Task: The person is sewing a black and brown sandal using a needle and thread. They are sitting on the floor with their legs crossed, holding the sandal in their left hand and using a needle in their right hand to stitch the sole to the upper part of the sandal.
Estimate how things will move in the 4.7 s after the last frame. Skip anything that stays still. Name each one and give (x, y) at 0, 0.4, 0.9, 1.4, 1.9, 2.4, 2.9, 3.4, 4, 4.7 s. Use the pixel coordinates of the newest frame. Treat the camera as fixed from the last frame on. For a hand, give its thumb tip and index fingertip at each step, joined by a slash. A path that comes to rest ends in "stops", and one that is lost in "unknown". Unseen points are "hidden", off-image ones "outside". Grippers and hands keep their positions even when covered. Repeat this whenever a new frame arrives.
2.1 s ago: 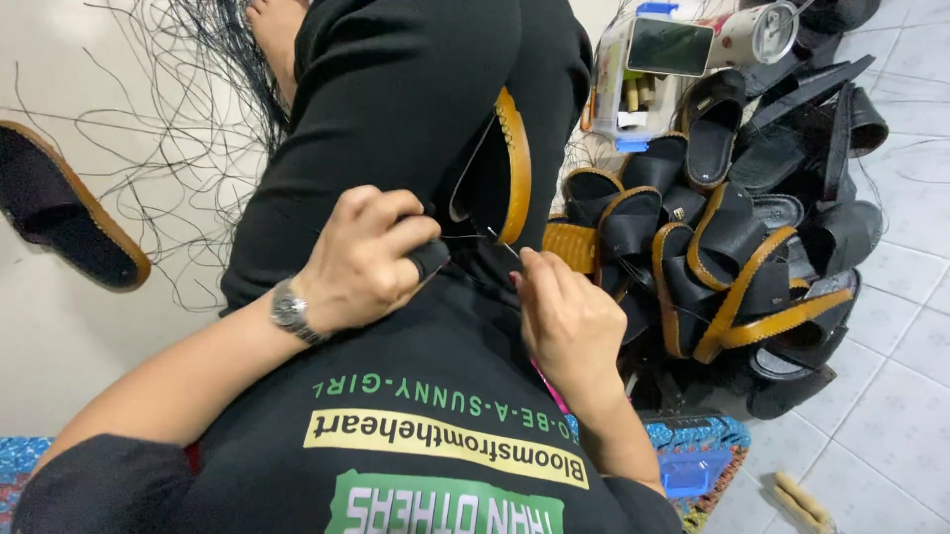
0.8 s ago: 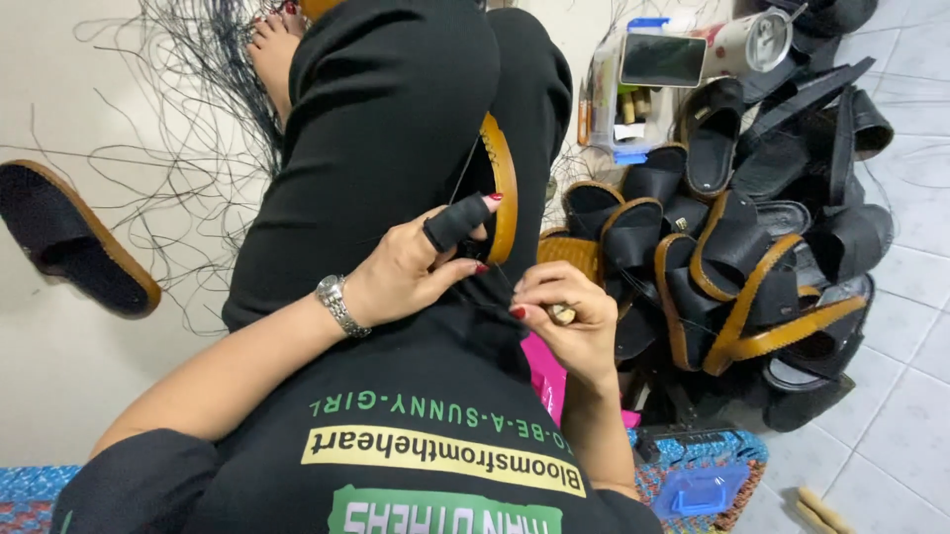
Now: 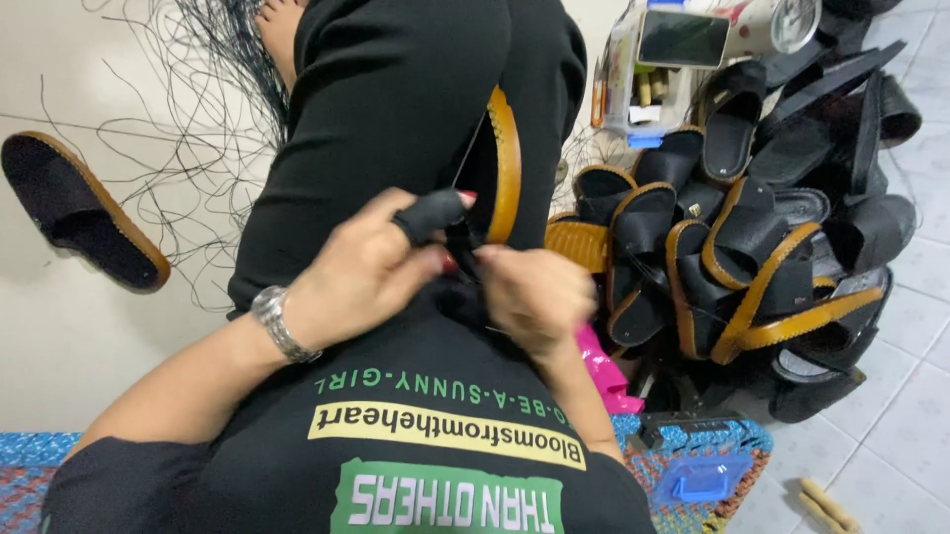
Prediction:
black sandal with tan sole: (490, 163) (484, 173) (484, 173) (484, 173) (496, 123) (513, 119) (520, 111) (519, 114) (505, 125) (505, 116)
wooden-handled sewing awl: hidden hidden (543, 268) (544, 233) (546, 190) (544, 255) (540, 246) (524, 237) (522, 241) (565, 293)
black sewing thread: (469, 255) (424, 215) (343, 173) (385, 189) (460, 234) (335, 152) (335, 152) (335, 152) (416, 197) (513, 248)
left hand: (425, 262)/(424, 248) (273, 153)/(269, 192) (475, 211)/(428, 239) (243, 152)/(194, 120) (435, 241)/(423, 231) (484, 230)/(522, 147) (495, 227)/(491, 189) (505, 222)/(495, 183) (463, 272)/(474, 260) (491, 221)/(498, 191)
right hand: (530, 275)/(527, 275) (794, 314)/(824, 294) (498, 242)/(502, 254) (546, 255)/(545, 217) (520, 189)/(542, 139) (542, 265)/(524, 226) (552, 270)/(529, 220) (533, 256)/(520, 223) (523, 256)/(525, 237) (519, 278)/(524, 267)

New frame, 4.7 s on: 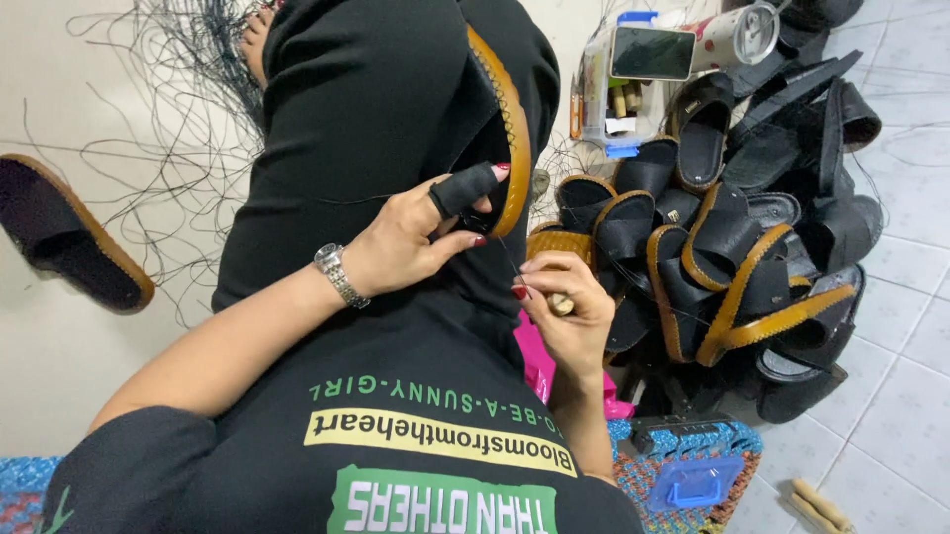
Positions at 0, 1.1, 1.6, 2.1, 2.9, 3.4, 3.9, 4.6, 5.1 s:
wooden-handled sewing awl: (560, 303) (539, 298) (489, 294) (510, 279) (544, 255) (524, 267) (530, 268) (539, 269) (500, 242)
black sewing thread: (508, 260) (470, 241) (466, 227) (464, 217) (493, 225) (479, 228) (363, 181) (313, 204) (313, 204)
left hand: (484, 235)/(490, 205) (448, 248)/(437, 237) (444, 281)/(450, 262) (391, 223)/(384, 183) (475, 208)/(425, 224) (463, 205)/(406, 226) (163, 115)/(142, 102) (475, 246)/(467, 198) (488, 236)/(480, 171)
right hand: (514, 290)/(518, 278) (501, 295)/(487, 274) (475, 267)/(474, 246) (728, 282)/(725, 272) (504, 232)/(507, 236) (489, 242)/(486, 242) (539, 316)/(514, 278) (533, 288)/(507, 234) (509, 260)/(497, 226)

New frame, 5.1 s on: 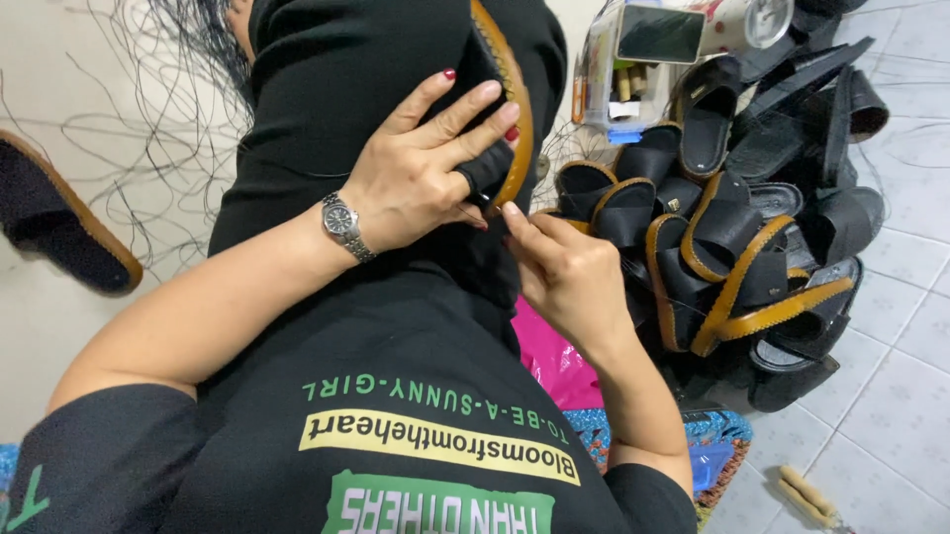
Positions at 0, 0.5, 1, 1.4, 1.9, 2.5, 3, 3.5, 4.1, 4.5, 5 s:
black sandal with tan sole: (497, 104) (489, 98) (483, 121) (481, 120) (478, 119) (476, 112) (476, 112) (476, 112) (475, 121) (476, 119) (484, 120)
wooden-handled sewing awl: (508, 225) (503, 218) (548, 297) (556, 287) (543, 282) (703, 277) (526, 255) (528, 256) (531, 257) (506, 255) (503, 249)
black sewing thread: (309, 181) (399, 176) (509, 255) (494, 261) (465, 245) (434, 195) (474, 223) (348, 215) (294, 203) (294, 203) (446, 211)
left hand: (494, 219)/(488, 151) (454, 249)/(467, 243) (460, 236)/(476, 203) (472, 236)/(482, 187) (451, 250)/(454, 231) (363, 182)/(339, 155) (469, 199)/(412, 219) (281, 125)/(265, 127) (469, 243)/(473, 175) (482, 236)/(452, 187) (432, 248)/(397, 240)
right hand: (515, 244)/(505, 209) (507, 243)/(503, 220) (553, 323)/(548, 263) (509, 292)/(513, 291) (509, 276)/(498, 266) (699, 262)/(718, 227) (482, 232)/(483, 239) (545, 331)/(507, 315) (523, 269)/(494, 225) (522, 269)/(491, 223) (495, 261)/(495, 227)

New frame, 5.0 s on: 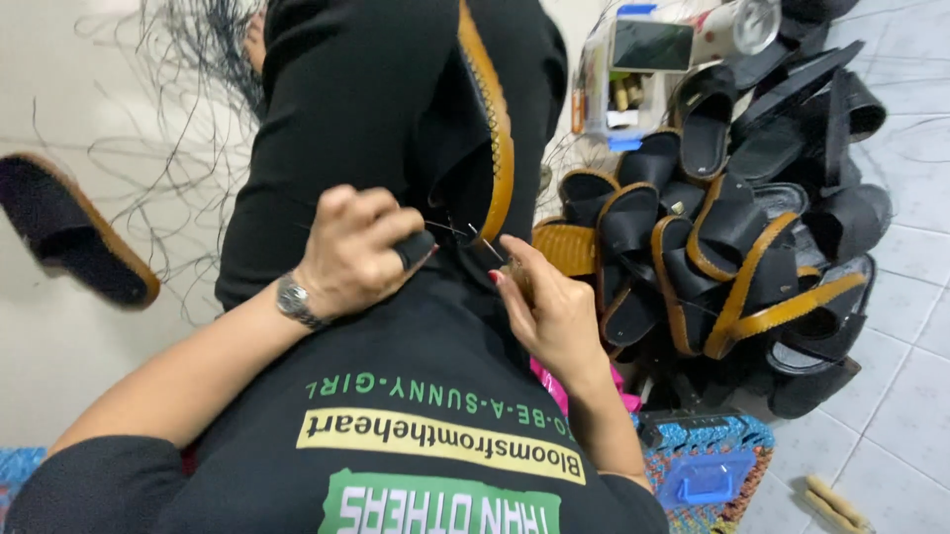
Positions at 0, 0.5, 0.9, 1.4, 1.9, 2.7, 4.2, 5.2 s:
black sandal with tan sole: (477, 128) (477, 128) (476, 141) (471, 142) (469, 146) (469, 146) (471, 160) (454, 157)
wooden-handled sewing awl: (505, 263) (488, 256) (560, 309) (578, 294) (478, 302) (519, 286) (516, 280) (477, 264)
black sewing thread: (448, 228) (466, 246) (505, 268) (505, 277) (446, 255) (471, 260) hidden hidden
left hand: (435, 264)/(402, 257) (450, 256)/(452, 236) (464, 255)/(476, 206) (479, 252)/(482, 231) (440, 242)/(414, 259) (465, 233)/(414, 246) (481, 264)/(464, 210) (441, 274)/(438, 275)
right hand: (498, 275)/(495, 242) (507, 275)/(494, 257) (526, 314)/(530, 271) (533, 289)/(535, 290) (496, 263)/(494, 259) (480, 262)/(481, 271) (516, 296)/(485, 253) (486, 284)/(484, 267)

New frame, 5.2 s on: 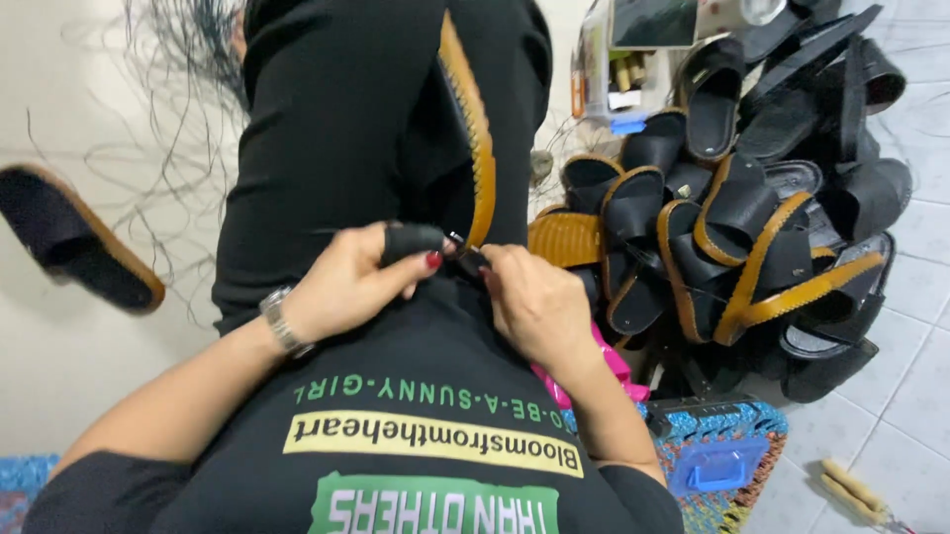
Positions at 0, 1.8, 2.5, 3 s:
wooden-handled sewing awl: (478, 254) hidden (509, 271) (500, 274)
black sewing thread: hidden (381, 212) (457, 246) (362, 220)
left hand: (439, 264)/(438, 265) (283, 170)/(236, 184) (443, 219)/(417, 235) (131, 148)/(73, 132)
right hand: (488, 274)/(485, 256) (766, 293)/(780, 301) (469, 255)/(469, 263) (520, 298)/(492, 262)

